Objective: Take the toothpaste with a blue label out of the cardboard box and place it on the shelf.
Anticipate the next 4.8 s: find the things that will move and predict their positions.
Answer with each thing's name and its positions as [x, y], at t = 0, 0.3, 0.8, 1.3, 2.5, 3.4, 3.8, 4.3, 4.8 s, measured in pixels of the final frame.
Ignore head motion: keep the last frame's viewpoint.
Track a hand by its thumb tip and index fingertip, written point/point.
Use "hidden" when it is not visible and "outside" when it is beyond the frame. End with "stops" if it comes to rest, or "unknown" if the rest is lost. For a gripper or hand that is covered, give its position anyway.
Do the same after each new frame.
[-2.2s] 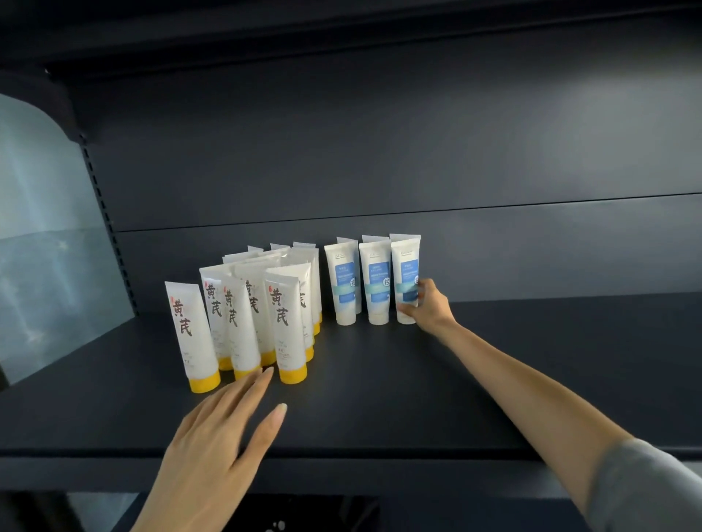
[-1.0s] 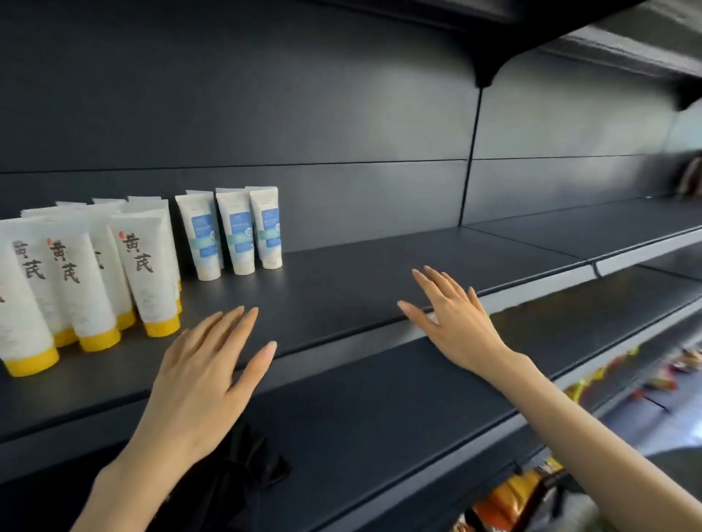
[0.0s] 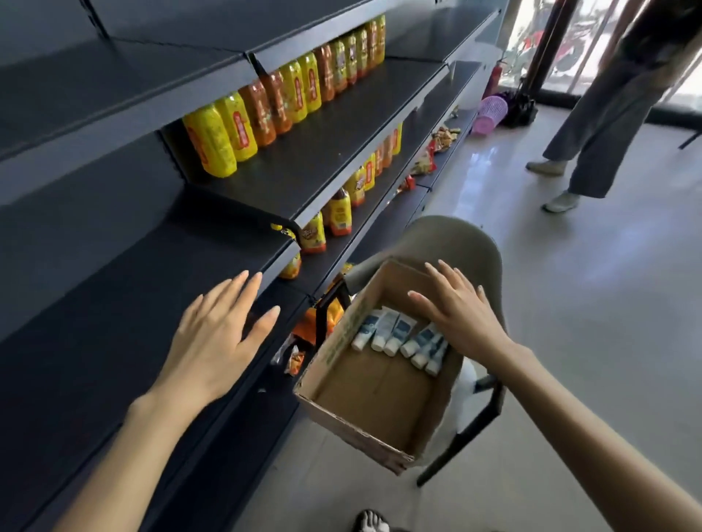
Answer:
white tube with blue label: [366, 329] [366, 329] [366, 329] [366, 329] [379, 324] [368, 314] [353, 288] [340, 281] [314, 293]
left hand: [272, 309]/[255, 265] [307, 290]/[295, 258] [333, 289]/[331, 267] [349, 301]/[349, 283] [350, 297]/[351, 285] [373, 312]/[371, 305] [358, 288]/[358, 283] [345, 281]/[344, 276] [324, 296]/[317, 290]
right hand: [411, 293]/[425, 259] [428, 312]/[443, 286] [398, 330]/[419, 315] [370, 346]/[388, 340] [388, 313]/[394, 314] [386, 297]/[383, 296] [393, 322]/[414, 319] [383, 335]/[403, 333] [375, 328]/[386, 330]

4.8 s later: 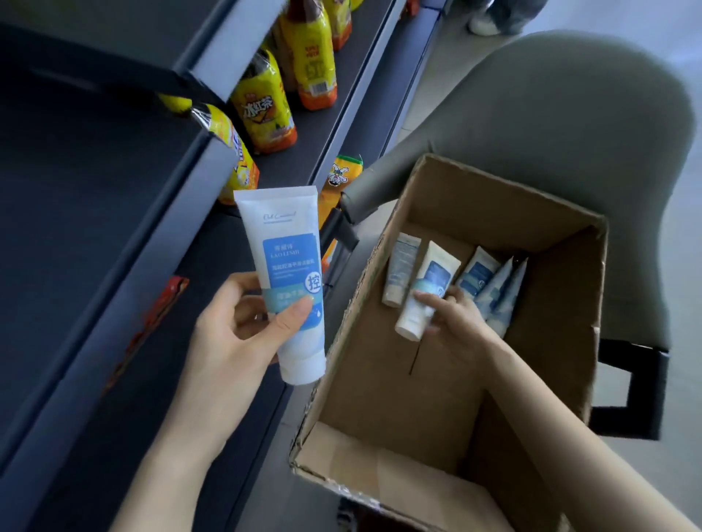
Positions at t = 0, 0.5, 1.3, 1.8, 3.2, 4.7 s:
white tube with blue label: [428, 290] outside hidden hidden hidden hidden
right hand: [412, 293]/[426, 287] outside/[288, 438] unknown

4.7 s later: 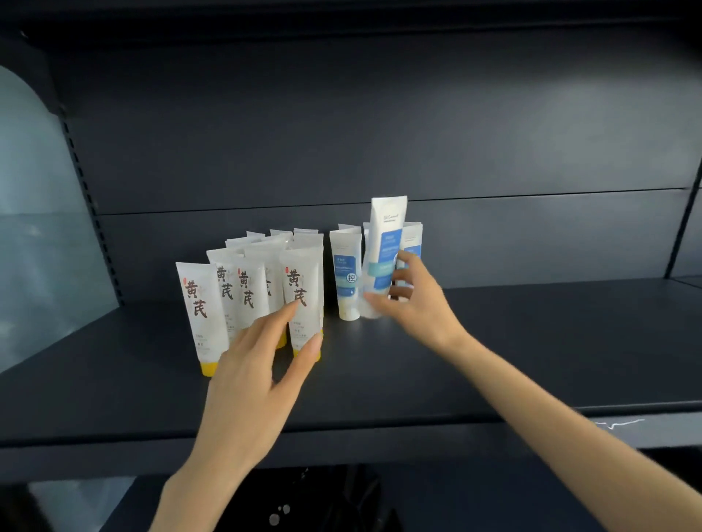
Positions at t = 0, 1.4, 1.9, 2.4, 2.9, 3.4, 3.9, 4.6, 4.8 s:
white tube with blue label: [383, 255] [380, 275] [380, 275] hidden hidden hidden hidden hidden hidden
left hand: [315, 343]/[306, 300] [414, 414]/[399, 354] [606, 504]/[563, 407] outside outside outside outside outside outside
right hand: [363, 293]/[382, 252] [531, 360]/[556, 310] outside unknown

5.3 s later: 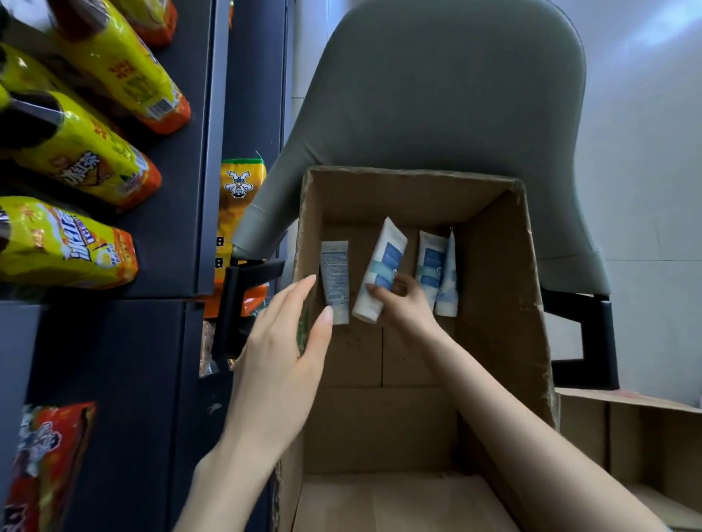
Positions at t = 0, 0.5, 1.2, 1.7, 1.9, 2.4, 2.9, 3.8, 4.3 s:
white tube with blue label: [336, 281] [336, 281] [336, 281] [335, 272] [336, 274] [368, 291] [401, 414] hidden hidden
white tube with blue label: [381, 270] [349, 289] [235, 317] [231, 336] [230, 341] [207, 373] [138, 519] hidden hidden
left hand: [330, 308]/[319, 263] [366, 312]/[355, 280] [249, 337]/[245, 310] [245, 361]/[241, 333] [244, 363]/[241, 337] [223, 396]/[217, 365] outside/[151, 519] unknown
right hand: [366, 284]/[385, 273] [344, 342]/[365, 276] [372, 314]/[379, 285] [319, 294]/[338, 263] [324, 289]/[344, 263] [356, 312]/[380, 270] [401, 474]/[373, 391] unknown

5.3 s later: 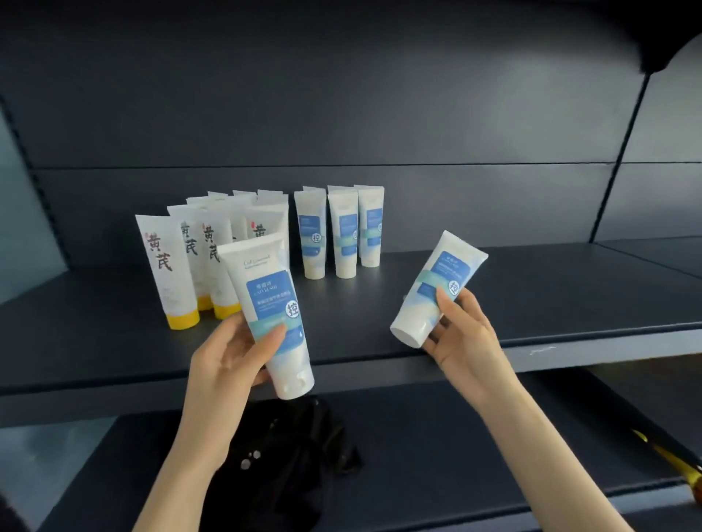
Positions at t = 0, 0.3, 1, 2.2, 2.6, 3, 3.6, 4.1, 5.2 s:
white tube with blue label: [439, 289] [409, 214] [377, 233] stops
white tube with blue label: [271, 314] [272, 267] [292, 253] [319, 238] [317, 247] [334, 224] [307, 241] [301, 242] hidden
left hand: [279, 332]/[281, 308] [278, 289]/[277, 270] [294, 279]/[287, 260] [327, 267]/[311, 246] [296, 267]/[296, 243] [259, 322]/[231, 281] [220, 344]/[200, 300] [250, 366]/[241, 322] outside/[585, 498]
right hand: [437, 293]/[428, 282] [405, 223]/[402, 212] [376, 245]/[370, 232] [322, 305]/[326, 244] [315, 303]/[318, 256] [314, 258]/[328, 233] [297, 272]/[319, 255] [404, 281]/[412, 265] outside

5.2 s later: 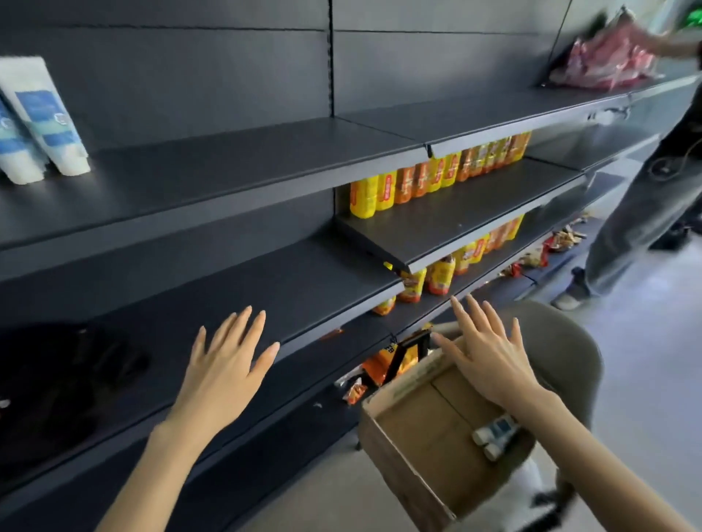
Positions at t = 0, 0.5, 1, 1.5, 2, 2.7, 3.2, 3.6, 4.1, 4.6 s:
white tube with blue label: [494, 429] [494, 429] [494, 429] [494, 429] [498, 424] [473, 374] [467, 362] [458, 357] [451, 356] [435, 346]
white tube with blue label: [501, 443] [501, 443] [501, 443] [501, 443] [501, 443] [501, 443] [501, 443] [501, 443] [498, 436] [475, 422]
left hand: [273, 343]/[259, 304] [371, 325]/[367, 299] [423, 344]/[426, 326] [454, 361]/[458, 346] [469, 365]/[472, 351] [468, 369]/[467, 360] [469, 372]/[469, 367] [461, 364]/[460, 362] [454, 361]/[452, 360] [436, 352]/[435, 349]
right hand: [436, 333]/[452, 291] [497, 395]/[527, 380] [481, 416]/[511, 414] [471, 422]/[491, 427] [479, 421]/[500, 438] [461, 382]/[468, 384] [453, 378]/[466, 375] [480, 416]/[503, 429] [482, 429]/[498, 440] [458, 418]/[475, 423]

